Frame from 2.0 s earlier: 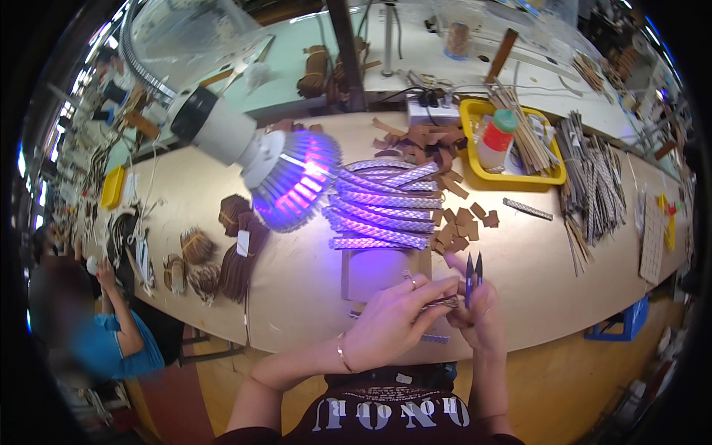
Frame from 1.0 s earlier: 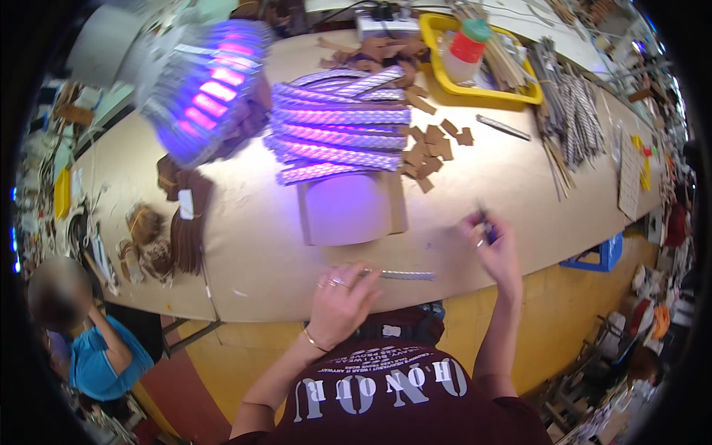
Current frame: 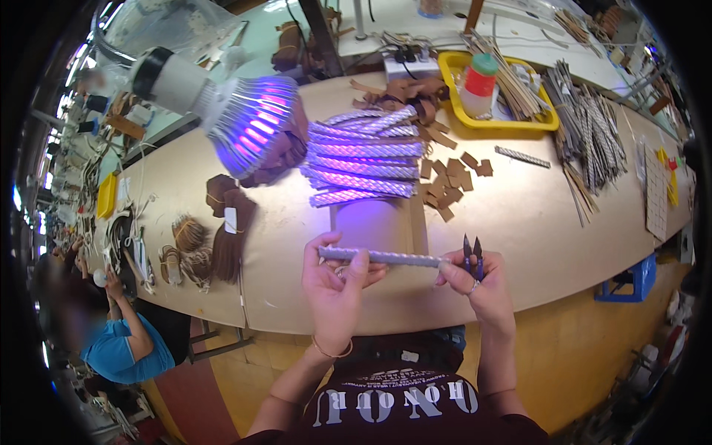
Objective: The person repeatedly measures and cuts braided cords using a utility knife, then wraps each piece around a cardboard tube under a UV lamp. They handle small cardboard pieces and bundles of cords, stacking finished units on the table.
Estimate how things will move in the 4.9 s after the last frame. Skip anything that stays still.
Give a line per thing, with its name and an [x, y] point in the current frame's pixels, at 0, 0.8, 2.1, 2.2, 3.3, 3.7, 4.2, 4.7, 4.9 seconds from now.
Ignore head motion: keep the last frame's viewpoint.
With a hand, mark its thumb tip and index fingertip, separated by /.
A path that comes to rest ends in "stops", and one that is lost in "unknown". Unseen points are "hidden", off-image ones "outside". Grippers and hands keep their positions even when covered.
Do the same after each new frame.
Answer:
thread snips: [473, 258] [451, 185] [461, 291] [463, 290] [468, 289] [464, 289] [419, 304] [451, 284] [438, 283]
silver braided cord: [382, 258] [363, 190] [413, 295] [413, 295] [417, 291] [416, 292] [417, 289] [419, 289] [410, 290]
left hand: [360, 255]/[338, 230] [307, 197]/[302, 178] [405, 319]/[410, 297] [417, 325]/[422, 298] [439, 323]/[445, 291] [439, 322]/[445, 290] [437, 321]/[439, 294] [421, 324]/[410, 292] [411, 323]/[401, 295]
right hand: [443, 267]/[437, 263] [422, 189]/[418, 195] [457, 291]/[461, 297] [458, 289]/[462, 291] [466, 291]/[464, 280] [466, 292]/[462, 280] [431, 308]/[433, 298] [430, 290]/[438, 281] [429, 289]/[439, 284]

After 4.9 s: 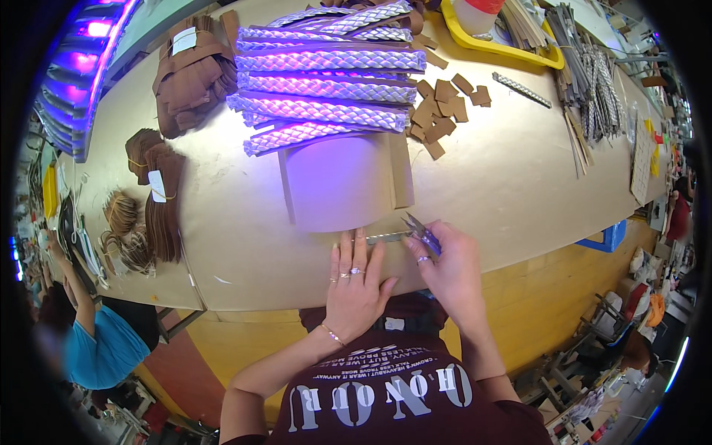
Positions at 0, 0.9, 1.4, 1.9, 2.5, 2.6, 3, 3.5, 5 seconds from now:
thread snips: [423, 234] [438, 214] [444, 222] [438, 223] [431, 249] [445, 235] [441, 233] [437, 235] [455, 229]
silver braided cord: [384, 237] [418, 258] [432, 286] [406, 255] [411, 241] [409, 242] [409, 242] [406, 244] [403, 242]
left hand: [390, 280]/[377, 249] [404, 289]/[401, 256] [421, 321]/[432, 285] [375, 266]/[382, 236] [403, 281]/[405, 256] [402, 281]/[405, 256] [404, 282]/[406, 257] [408, 278]/[410, 259] [430, 283]/[433, 249]
right hand: [413, 242]/[423, 234] [436, 233]/[431, 216] [440, 249]/[432, 231] [433, 240]/[436, 224] [429, 252]/[433, 244] [431, 242]/[436, 239] [435, 236]/[440, 233] [435, 244]/[438, 232] [446, 228]/[450, 231]

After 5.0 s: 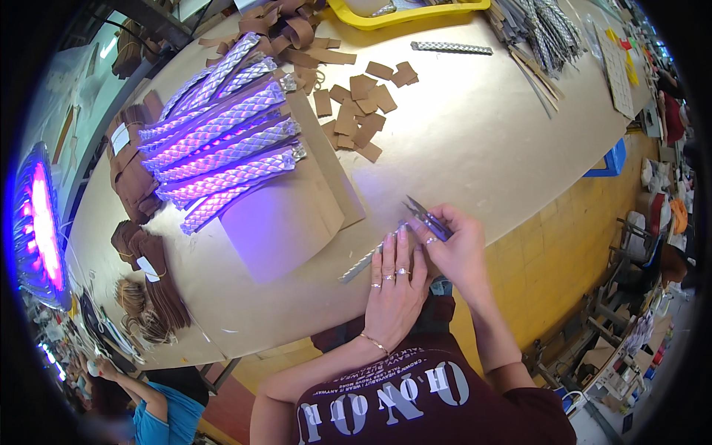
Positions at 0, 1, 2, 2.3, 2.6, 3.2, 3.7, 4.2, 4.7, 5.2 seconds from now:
thread snips: [428, 219] [434, 216] [460, 237] [477, 244] [455, 229] [443, 236] [439, 240] [437, 237] [443, 234] [434, 232]
silver braided cord: [380, 248] [383, 251] [378, 262] [380, 273] [406, 271] [376, 246] stops
left hand: [424, 278]/[413, 245] [423, 282]/[413, 249] [398, 286]/[409, 267] [377, 264]/[391, 243] [402, 288]/[405, 276] [422, 290]/[407, 248] [421, 290]/[408, 247] [420, 288]/[409, 247] [420, 290]/[410, 248] [418, 290]/[386, 245]
right hand: [418, 222]/[425, 222] [423, 215]/[439, 217] [438, 240]/[445, 248] [450, 249]/[456, 249] [418, 249]/[418, 231] [427, 241]/[442, 229] [428, 243]/[438, 234] [426, 246]/[435, 238] [431, 241]/[436, 241] [428, 237]/[436, 237]

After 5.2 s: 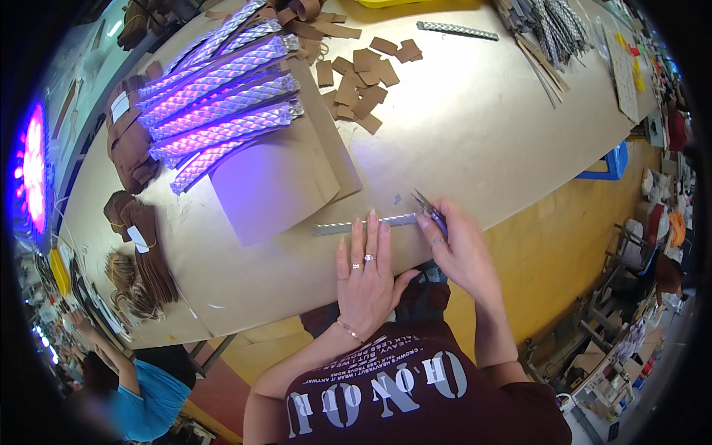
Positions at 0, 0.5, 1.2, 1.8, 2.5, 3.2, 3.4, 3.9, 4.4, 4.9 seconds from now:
thread snips: [432, 214] [428, 211] [411, 246] [430, 229] [455, 134] [456, 156] stops
bundle of brown strips: [148, 250] [148, 250] [148, 250] [148, 250] [154, 251] [157, 324] [149, 326] [140, 303] [166, 294] [175, 287]
left hand: [413, 273]/[381, 223] [413, 272]/[384, 223] [412, 260]/[402, 218] [361, 262]/[327, 224] [169, 240]/[144, 245] [144, 313]/[148, 272] [143, 319]/[159, 274] [128, 293]/[155, 257] [138, 262]/[164, 251] [143, 255]/[169, 248]
right hand: [426, 217]/[434, 218] [425, 214]/[434, 215] [423, 249]/[418, 217] [432, 238]/[431, 205] [449, 133]/[463, 109] [452, 100]/[459, 92] [242, 331]/[221, 286] [224, 336]/[193, 294] [230, 340]/[193, 322] [233, 299]/[201, 306]

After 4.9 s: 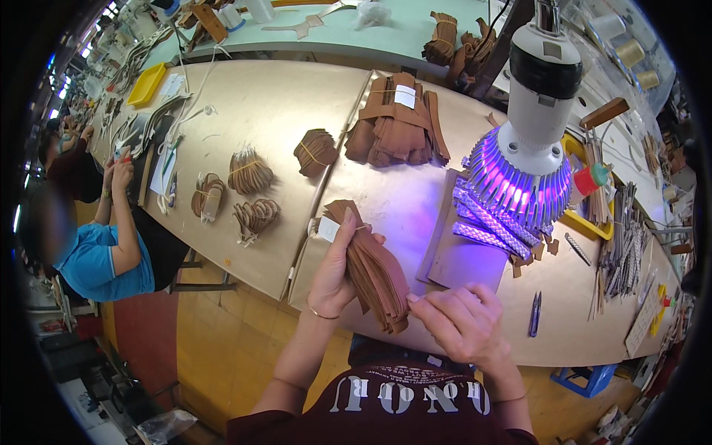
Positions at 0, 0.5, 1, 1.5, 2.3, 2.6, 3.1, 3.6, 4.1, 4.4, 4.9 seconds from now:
bundle of brown strips: [367, 263] [367, 283] [356, 268] [344, 268] [373, 294] [342, 275] [348, 17] [413, 28] [433, 33] stops
single brown strip: hidden hidden [402, 291] [464, 288] [407, 291] [447, 293] [557, 316] [573, 320] [543, 289] [496, 297] [476, 277]
left hand: [344, 211]/[363, 227] [383, 304]/[390, 266] [364, 259]/[366, 238] [357, 257]/[354, 238] [389, 288]/[390, 260] [366, 277]/[367, 239] [365, 34]/[358, 17] [398, 41]/[391, 16] [362, 250]/[379, 228] [479, 296]/[485, 281] [430, 255]/[432, 260]
right hand: [428, 309]/[415, 299] [469, 280]/[463, 274] [459, 299]/[447, 300] [500, 276]/[480, 272] [433, 283]/[418, 284] [514, 287]/[498, 279] [580, 333]/[577, 312] [597, 342]/[591, 331] [547, 301]/[540, 278] [505, 315]/[513, 290] [509, 292]/[515, 269]

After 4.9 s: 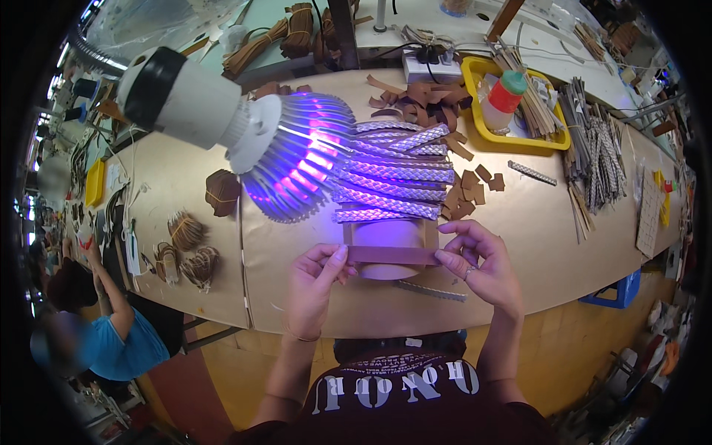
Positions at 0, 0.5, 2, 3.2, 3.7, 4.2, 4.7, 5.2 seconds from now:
silver braided cord: [431, 291] [431, 291] [384, 258] [394, 262] [391, 260] [398, 258] [404, 261] [378, 297]
single brown strip: [389, 256] [387, 252] hidden [368, 243] stops
left hand: [339, 248]/[347, 251] [333, 249]/[344, 245] [352, 245]/[367, 230] [384, 264]/[393, 241] [380, 262]/[390, 243] [392, 266]/[405, 244] [399, 273]/[407, 247] [384, 267]/[404, 263]
right hand: [439, 258]/[441, 229] [470, 270]/[479, 266] [368, 269]/[370, 242] [398, 262]/[404, 250] [391, 263]/[401, 253] [400, 249]/[416, 240] [405, 248]/[425, 239] [415, 241]/[417, 206]

